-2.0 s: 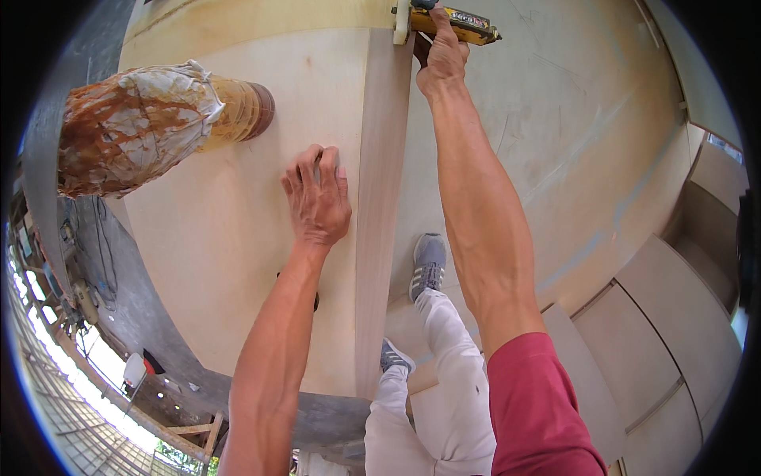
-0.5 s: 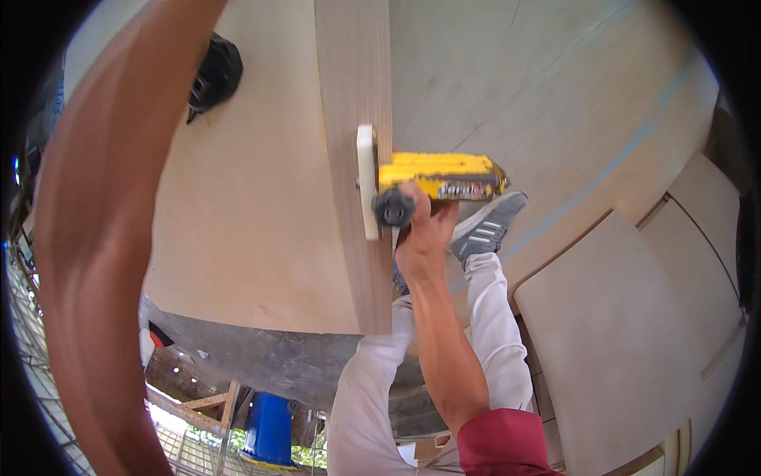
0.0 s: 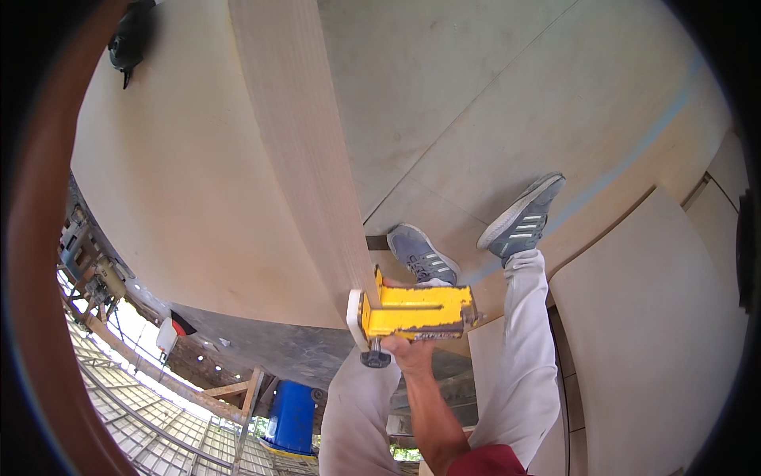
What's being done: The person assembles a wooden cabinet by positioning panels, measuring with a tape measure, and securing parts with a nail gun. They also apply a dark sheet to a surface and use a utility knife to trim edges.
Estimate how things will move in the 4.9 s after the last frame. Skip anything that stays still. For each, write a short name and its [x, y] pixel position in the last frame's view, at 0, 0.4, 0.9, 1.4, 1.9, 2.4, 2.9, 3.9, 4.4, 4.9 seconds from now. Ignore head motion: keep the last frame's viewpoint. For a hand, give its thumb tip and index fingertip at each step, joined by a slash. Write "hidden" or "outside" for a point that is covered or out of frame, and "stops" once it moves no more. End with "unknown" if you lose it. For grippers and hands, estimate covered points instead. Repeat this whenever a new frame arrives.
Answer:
yellow edge trimmer: [410, 314] [407, 335] [478, 290] [574, 224] [604, 282] [596, 301] [615, 314] [678, 285] [687, 267] [704, 277]
black tape measure: [133, 36] [133, 36] [133, 36] [133, 36] [133, 36] [133, 36] [133, 36] [133, 36] [137, 31] [176, 45]
thin curved laminate offcut strip: hidden hidden hidden [260, 119] [404, 22] outside stops
right hand: [379, 324]/[406, 280] [404, 341]/[420, 310] [470, 298]/[481, 274] [568, 229]/[572, 214] [600, 282]/[606, 271] [593, 303]/[600, 293] [613, 313]/[613, 313] [673, 287]/[670, 289] [683, 273]/[682, 265] [701, 279]/[700, 271]

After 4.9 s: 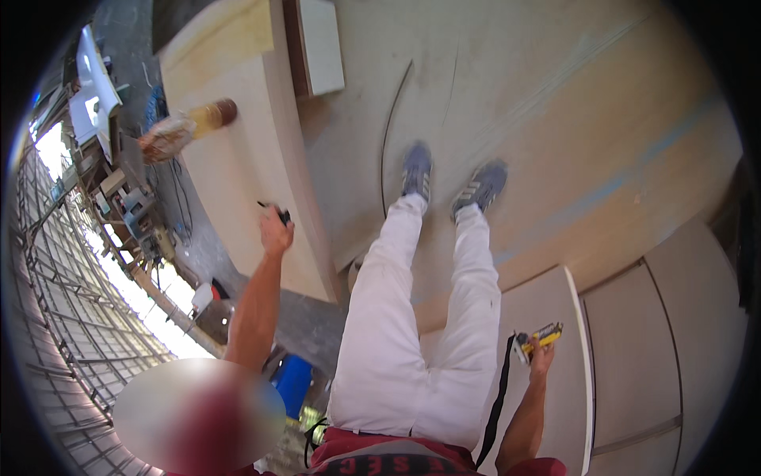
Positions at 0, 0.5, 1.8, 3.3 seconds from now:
black tape measure: [282, 217] [285, 281] hidden hidden
left hand: [290, 226]/[277, 212] [301, 283]/[283, 269] unknown
right hand: [532, 338]/[540, 334] [530, 330]/[524, 328] unknown

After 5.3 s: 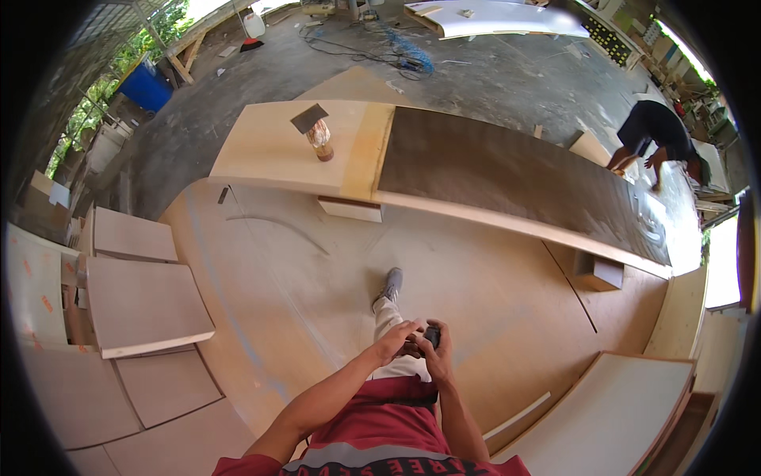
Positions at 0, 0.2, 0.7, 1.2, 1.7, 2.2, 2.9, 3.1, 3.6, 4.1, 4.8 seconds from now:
black tape measure: [430, 337] [434, 287] [444, 245] [422, 248] [467, 231] [470, 228] [460, 233] [455, 235] [442, 236] stops
large dark laminate sheet: [523, 181] [523, 181] [523, 181] [523, 181] [501, 204] [492, 195] [479, 190] [478, 186] [466, 184] [459, 181] [458, 181]
left hand: [416, 323]/[419, 331] [362, 266]/[364, 272] [367, 209]/[367, 212] [369, 198]/[370, 201] [371, 196]/[370, 196] [369, 200]/[367, 199] [359, 200]/[357, 199] [355, 201]/[354, 201] [344, 202]/[343, 203] stops
right hand: [418, 340]/[429, 323] [431, 278]/[433, 279] [455, 235]/[450, 236] [434, 237]/[429, 238] [477, 220]/[474, 223] [478, 215]/[477, 216] [469, 220]/[467, 222] [464, 222]/[462, 224] [451, 223]/[448, 225] stops

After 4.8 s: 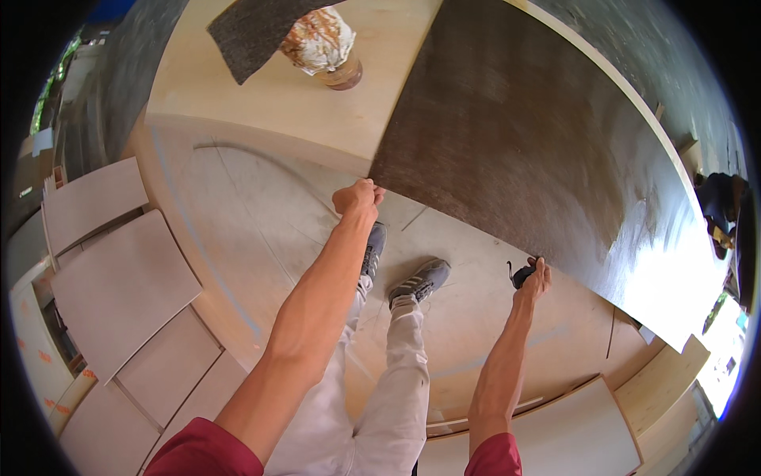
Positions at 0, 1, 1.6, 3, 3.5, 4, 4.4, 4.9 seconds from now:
black tape measure: [523, 277] [527, 275] [529, 276] [523, 277] [480, 371] [523, 428] [608, 402] [654, 390]
large dark laminate sheet: [559, 155] [561, 156] [559, 147] [601, 195] [673, 265] stops
left hand: [371, 180]/[371, 183] [372, 182]/[373, 185] [373, 182]/[374, 185] [367, 180]/[364, 182] [285, 172]/[291, 177] [565, 317]/[560, 311] [625, 394]/[622, 389] [657, 390]/[657, 386]
right hand: [543, 258]/[536, 260] [545, 261]/[537, 263] [545, 258]/[539, 258] [538, 261]/[532, 266] [501, 360]/[489, 362] [534, 420]/[531, 420] [609, 402]/[610, 399] [656, 387]/[654, 385]

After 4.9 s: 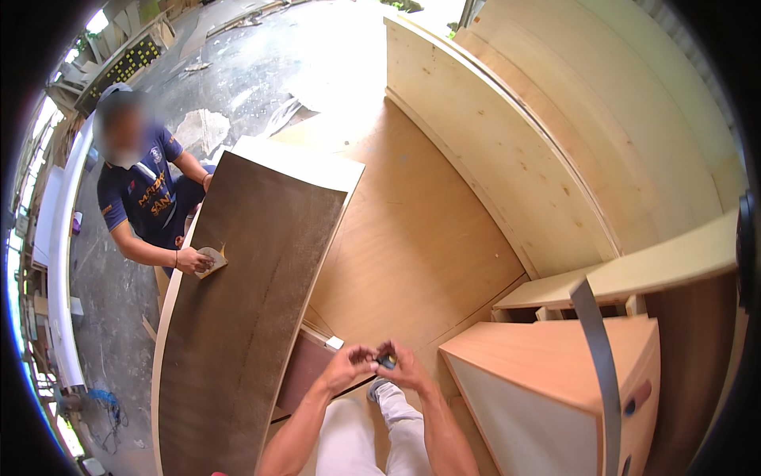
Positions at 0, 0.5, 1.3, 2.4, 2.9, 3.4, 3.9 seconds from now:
black tape measure: [386, 357] [400, 194] [364, 160] stops
left hand: [377, 367]/[376, 354] [335, 199]/[327, 197] [337, 196]/[334, 196] [333, 201]/[332, 201] stops
right hand: [374, 366]/[381, 350] [394, 190]/[392, 189] [363, 161]/[360, 162] stops

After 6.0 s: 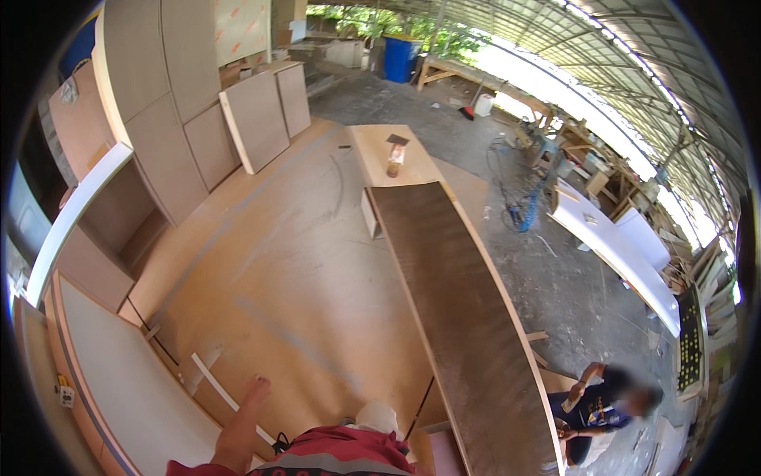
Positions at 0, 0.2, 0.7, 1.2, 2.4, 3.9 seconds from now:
black tape measure: hidden hidden hidden [339, 215] [330, 134] [434, 133]
left hand: [266, 379]/[267, 380] [270, 338]/[270, 336] [230, 322]/[229, 326] [217, 236]/[215, 238] [282, 107]/[280, 107] [439, 104]/[438, 105]
right hand: [407, 439]/[407, 444] [406, 424]/[411, 424] [373, 260]/[380, 265] [337, 206]/[338, 214] [334, 132]/[329, 135] [441, 136]/[438, 137]

